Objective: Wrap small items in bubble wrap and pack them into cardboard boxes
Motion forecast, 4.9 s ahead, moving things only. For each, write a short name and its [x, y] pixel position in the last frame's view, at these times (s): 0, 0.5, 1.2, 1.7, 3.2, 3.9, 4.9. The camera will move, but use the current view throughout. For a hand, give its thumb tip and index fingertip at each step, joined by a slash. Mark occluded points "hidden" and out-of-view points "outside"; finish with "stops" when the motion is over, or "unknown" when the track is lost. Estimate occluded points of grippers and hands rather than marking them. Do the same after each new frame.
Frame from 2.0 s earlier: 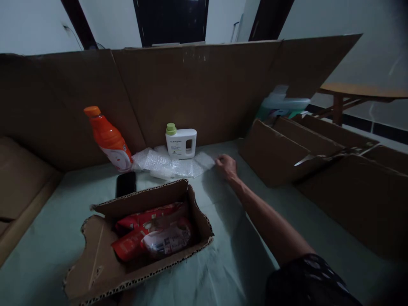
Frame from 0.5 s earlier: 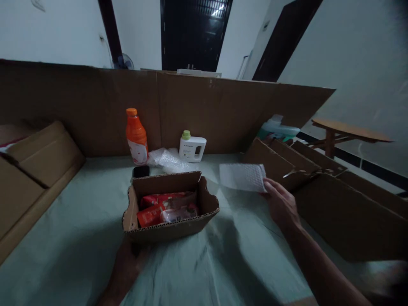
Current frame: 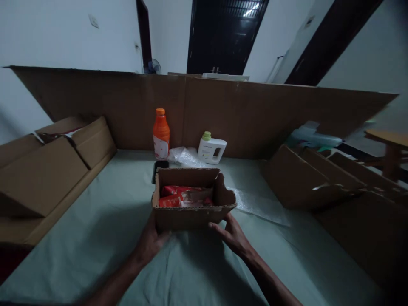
open cardboard box with red snack packets: [191, 202] [206, 177] [199, 170] [192, 174] stops
bubble wrap sheet: [258, 207] [258, 207] [258, 207] [255, 206] [195, 255] [191, 239] [190, 236]
left hand: [169, 228]/[166, 209] [183, 198]/[181, 177] [175, 195]/[168, 175] [172, 198]/[167, 182] [182, 227]/[197, 220] [178, 253]/[183, 235] [180, 243]/[181, 228]
right hand: [210, 222]/[211, 207] [213, 192]/[216, 188] [203, 186]/[208, 182] [228, 207]/[226, 199] outside/[193, 278] [208, 286]/[198, 268] [198, 255]/[191, 248]

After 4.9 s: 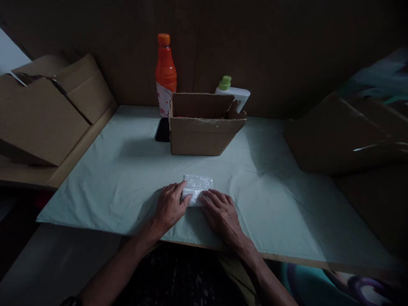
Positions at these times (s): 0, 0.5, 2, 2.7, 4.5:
open cardboard box with red snack packets: [203, 126] [203, 126] [211, 139] [208, 132] [292, 205]
bubble wrap sheet: [197, 190] [192, 200] hidden hidden hidden
left hand: [187, 195]/[188, 183] [190, 206]/[185, 188] [184, 148]/[186, 144] [181, 145]/[184, 133] [241, 196]/[246, 181]

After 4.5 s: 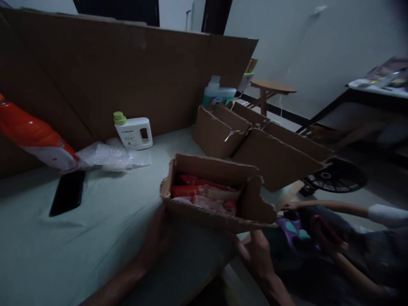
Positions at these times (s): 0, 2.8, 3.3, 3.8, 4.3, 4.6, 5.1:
open cardboard box with white carton: hidden hidden [65, 300] [95, 271] [94, 281] [87, 291] [73, 297]

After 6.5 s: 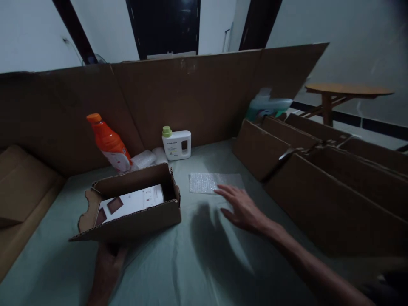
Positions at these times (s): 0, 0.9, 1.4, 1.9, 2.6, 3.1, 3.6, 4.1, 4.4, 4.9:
open cardboard box with white carton: [133, 208] hidden hidden [120, 237] [157, 182] [155, 183] [156, 184] [151, 178] stops
wide bubble wrap sheet: hidden [177, 184] [173, 166] [203, 174] [203, 174] [217, 176] [245, 211] [221, 199] [232, 225] [214, 234]
right hand: [221, 208]/[211, 191] [181, 182]/[175, 177] [185, 164]/[184, 163] [185, 240]/[178, 206] [207, 178]/[208, 166] [235, 171]/[235, 168] [201, 206]/[201, 186] [225, 195]/[224, 184] [240, 221]/[237, 218] [222, 233]/[213, 221]

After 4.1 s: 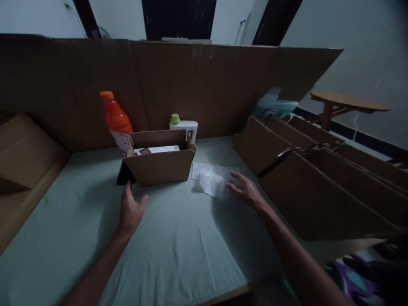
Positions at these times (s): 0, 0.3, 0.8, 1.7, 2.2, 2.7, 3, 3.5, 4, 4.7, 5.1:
narrow bubble wrap sheet: [217, 172] [217, 172] [217, 172] [215, 172] [203, 221] [202, 221] [200, 221] [201, 215] [201, 209] [200, 208] [198, 215]
wide bubble wrap sheet: [220, 187] [228, 210] [212, 215] [203, 242] [203, 250] [201, 249] [198, 244] [199, 226] [200, 218] [198, 216] [198, 222]
left hand: [146, 194]/[134, 180] [172, 246]/[173, 226] [197, 246]/[207, 237] [193, 299]/[204, 274] [186, 290]/[201, 284] [188, 286]/[201, 277] [185, 287]/[197, 273] [189, 257]/[193, 253] [184, 227]/[182, 205] [187, 236]/[197, 225] [186, 234]/[188, 217]
right hand: [225, 184]/[225, 174] [236, 207]/[234, 204] [218, 215]/[211, 205] [231, 177]/[230, 180] [195, 216]/[193, 216] [189, 216]/[189, 210] [209, 229]/[201, 221] [215, 262]/[206, 246] [214, 234]/[215, 219] [208, 232]/[202, 230] [210, 250]/[202, 238]

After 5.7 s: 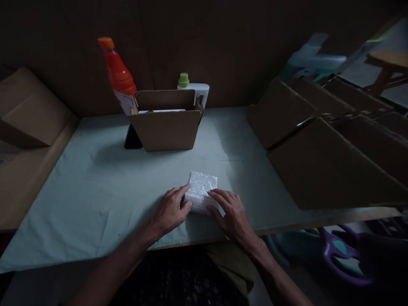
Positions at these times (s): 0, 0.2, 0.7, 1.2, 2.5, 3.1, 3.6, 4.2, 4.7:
open cardboard box with white carton: [168, 122] [168, 122] [168, 122] [168, 122] [168, 122] [172, 152] [162, 160] [159, 157] [157, 159]
narrow bubble wrap sheet: [201, 191] [202, 189] [195, 192] [191, 203] [201, 208] [269, 183] [207, 140] [207, 140] [207, 150]
wide bubble wrap sheet: [200, 196] [200, 193] [194, 194] [191, 203] [200, 207] [269, 183] [204, 140] [202, 139] [204, 150]
left hand: [187, 202]/[192, 186] [190, 195]/[191, 183] [193, 208]/[195, 195] [194, 211]/[191, 200] [160, 146]/[158, 123] [149, 169]/[158, 167] [144, 186]/[155, 181] stops
right hand: [210, 205]/[205, 195] [205, 209]/[200, 198] [206, 200]/[203, 192] [198, 211]/[195, 206] [207, 202]/[214, 209] [274, 181]/[275, 180] [212, 131]/[217, 130] [201, 134]/[205, 130] [202, 144]/[205, 147]

